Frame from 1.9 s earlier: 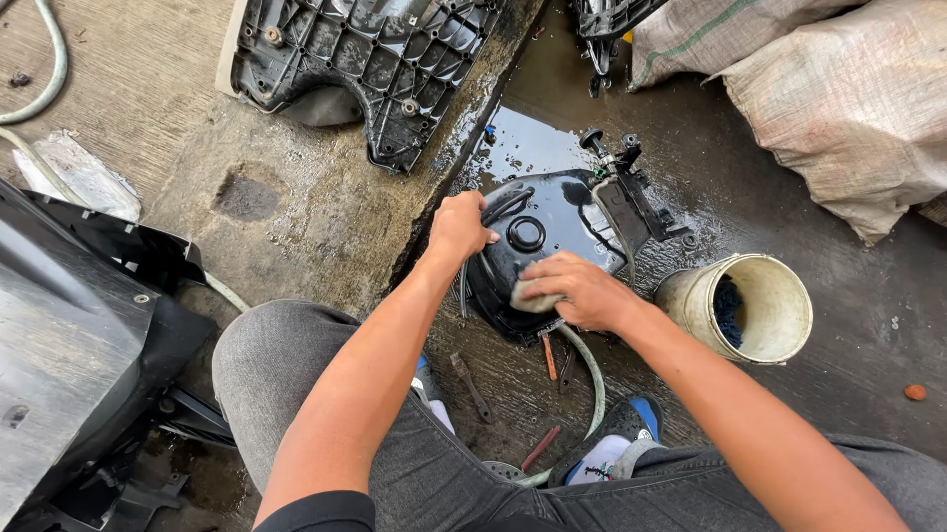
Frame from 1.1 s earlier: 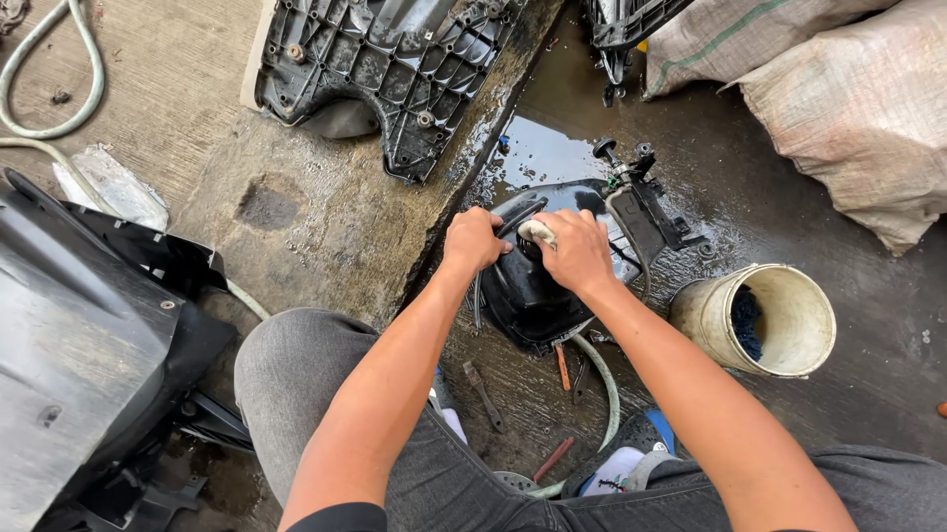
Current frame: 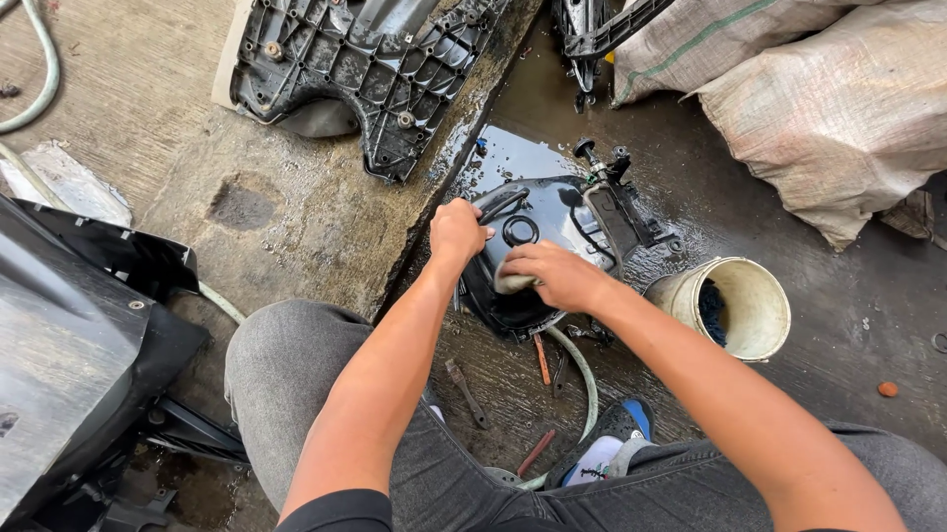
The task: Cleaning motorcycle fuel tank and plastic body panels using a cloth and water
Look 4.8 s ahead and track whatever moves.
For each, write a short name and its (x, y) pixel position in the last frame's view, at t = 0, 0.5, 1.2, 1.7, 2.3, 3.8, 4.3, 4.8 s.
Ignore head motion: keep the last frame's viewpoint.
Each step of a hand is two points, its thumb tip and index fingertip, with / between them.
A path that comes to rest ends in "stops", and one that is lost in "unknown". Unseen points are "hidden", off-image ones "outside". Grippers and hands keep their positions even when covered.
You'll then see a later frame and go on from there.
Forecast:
beige cloth: (513, 281) (503, 316) (563, 288) (645, 244) (645, 238) (610, 204) (621, 220) (659, 203)
left hand: (490, 235)/(478, 218) (500, 234)/(489, 221) (511, 281)/(479, 211) (533, 249)/(496, 179) (611, 226)/(611, 199) (608, 194)/(602, 204) (626, 226)/(600, 180) (640, 189)/(621, 166)
right hand: (536, 276)/(501, 269) (507, 333)/(497, 326) (579, 293)/(563, 282) (642, 251)/(646, 213) (679, 207)/(655, 196) (626, 197)/(625, 189) (628, 219)/(633, 191) (653, 205)/(656, 162)

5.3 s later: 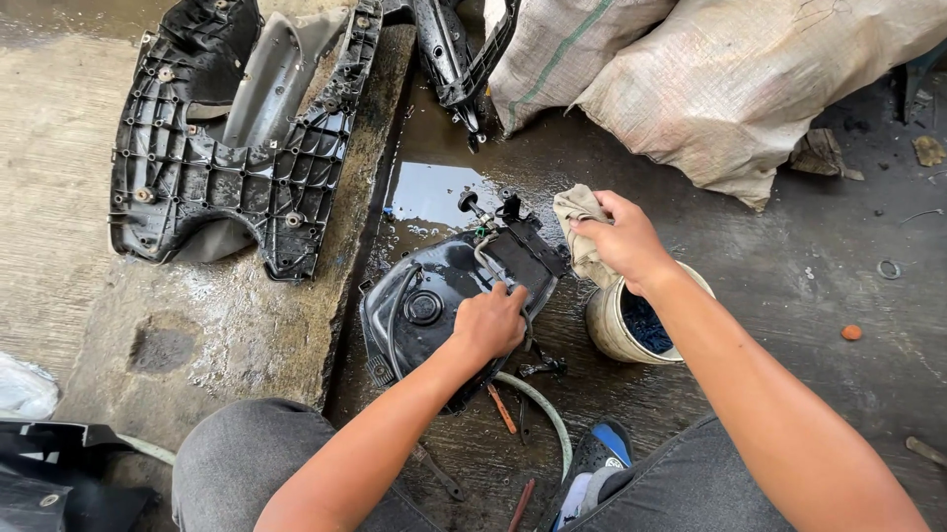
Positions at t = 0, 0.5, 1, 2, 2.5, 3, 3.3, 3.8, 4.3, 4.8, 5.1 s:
beige cloth: (583, 231) (551, 255) (542, 244) (502, 265) (471, 293) (478, 299) (471, 322) (516, 317) (491, 305) (538, 292) (474, 353)
light grey fuel hose: (496, 272) (473, 280) (468, 285) (465, 271) stops
left hand: (511, 316)/(514, 299) (476, 327)/(454, 288) (458, 325)/(443, 316) (449, 309)/(436, 299) (447, 307)/(438, 307) (451, 307)/(443, 310) (452, 306)/(442, 306) (451, 305)/(440, 302) stops
right hand: (565, 229)/(573, 203) (536, 273)/(543, 247) (542, 261)/(549, 236) (520, 280)/(502, 256) (494, 301)/(469, 288) (498, 300)/(469, 289) (496, 319)/(468, 320) (539, 307)/(509, 313) (522, 311)/(489, 302) (553, 309)/(533, 277) (497, 360)/(472, 348)

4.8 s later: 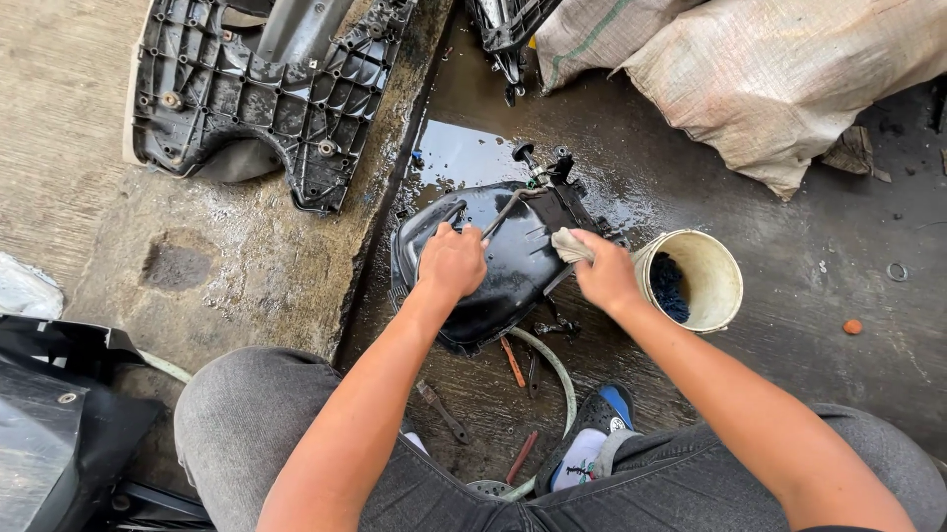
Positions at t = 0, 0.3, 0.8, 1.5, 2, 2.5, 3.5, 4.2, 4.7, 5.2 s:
beige cloth: (570, 247) (504, 298) (542, 276) (554, 216) (543, 205) (471, 203) (490, 189) (493, 230) (455, 238) (445, 232)
light grey fuel hose: (502, 214) (496, 211) (515, 205) (512, 194) (516, 236) stops
left hand: (483, 245)/(466, 243) (482, 246)/(464, 242) (483, 247)/(464, 236) (484, 251)/(471, 245) (520, 290)/(503, 257) (525, 305)/(530, 268) (520, 309)/(530, 268) (513, 308)/(504, 298) (422, 241)/(410, 234) (424, 233)/(412, 232)
right hand: (583, 265)/(566, 231) (526, 308)/(502, 294) (556, 272)/(543, 273) (563, 233)/(551, 210) (560, 221)/(541, 191) (492, 213)/(463, 197) (505, 204)/(486, 181) (511, 246)/(493, 229) (475, 252)/(452, 233) (459, 249)/(455, 238)

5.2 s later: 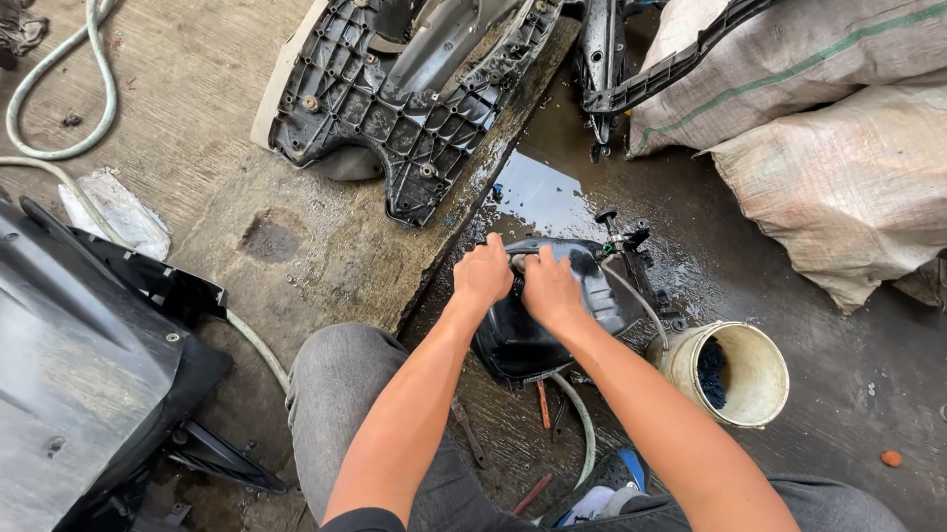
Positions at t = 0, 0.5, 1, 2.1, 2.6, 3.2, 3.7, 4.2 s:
beige cloth: (522, 262) (571, 262) (550, 267) (530, 240) (548, 240) (553, 263) (576, 228) (581, 283)
left hand: (505, 259)/(493, 255) (506, 264)/(497, 258) (505, 262)/(497, 256) (536, 317)/(517, 287) (528, 312)/(519, 285) (527, 312)/(518, 282) (558, 333)/(517, 285) (558, 331)/(517, 284)
right hand: (532, 280)/(530, 269) (579, 276)/(564, 254) (564, 288)/(544, 274) (542, 236)/(534, 251) (570, 250)/(541, 239) (555, 293)/(543, 267) (589, 238)/(565, 220) (591, 307)/(574, 286)

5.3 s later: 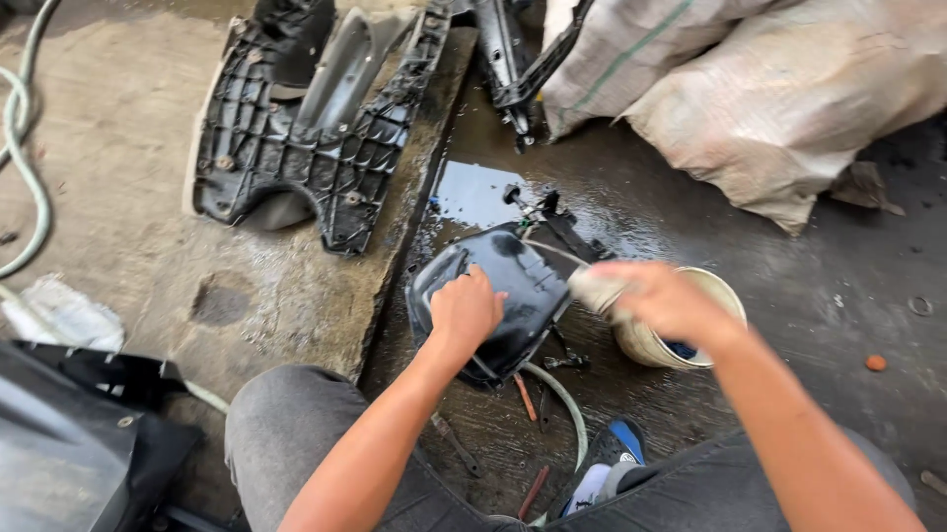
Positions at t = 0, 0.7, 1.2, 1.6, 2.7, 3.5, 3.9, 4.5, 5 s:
beige cloth: (598, 290) (618, 245) (520, 333) (554, 306) (560, 341) (529, 386) (621, 334) (595, 333) (566, 306)
black motorcycle fuel tank: (488, 300) (506, 292) (500, 291) (500, 291) (509, 292) (507, 291) (498, 286) stops
thin black rubber hose: hidden (456, 314) (472, 295) (478, 297) hidden hidden (454, 297) stops
left hand: (501, 298)/(468, 276) (441, 300)/(434, 304) (499, 310)/(495, 320) (511, 308)/(513, 312) (520, 334)/(528, 303) (523, 335)/(529, 302) (588, 336)/(587, 299) (570, 330)/(570, 301) (550, 300)/(548, 279)
right hand: (637, 314)/(593, 272) (632, 265)/(608, 230) (545, 338)/(514, 350) (589, 314)/(553, 316) (565, 364)/(556, 337) (540, 398)/(523, 386) (634, 336)/(609, 307) (608, 337)/(597, 322) (639, 260)/(564, 282)

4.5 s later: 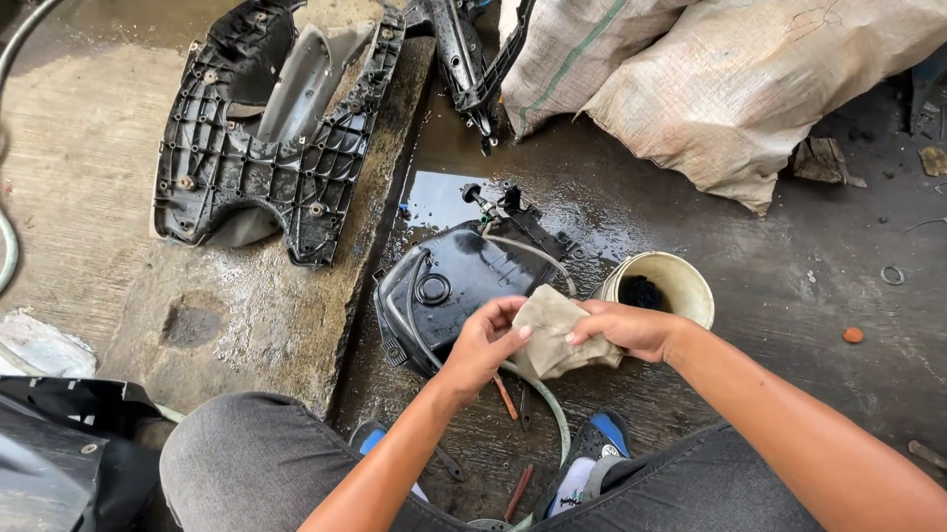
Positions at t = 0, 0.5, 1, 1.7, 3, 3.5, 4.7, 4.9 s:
beige cloth: (559, 332) (524, 307) (548, 295) (516, 330) (599, 295) (738, 188) (646, 199) (643, 202)
left hand: (529, 329)/(530, 302) (507, 301)/(507, 281) (556, 340)/(529, 301) (495, 314)/(475, 274) (581, 336)/(569, 295) (707, 208)/(724, 225) (640, 176)/(638, 180) (635, 182)/(635, 186)
right hand: (575, 336)/(566, 322) (589, 255)/(523, 283) (567, 270)/(561, 287) (524, 356)/(537, 327) (621, 286)/(602, 269) (672, 177)/(783, 157) (634, 220)/(640, 214) (634, 222)/(639, 213)

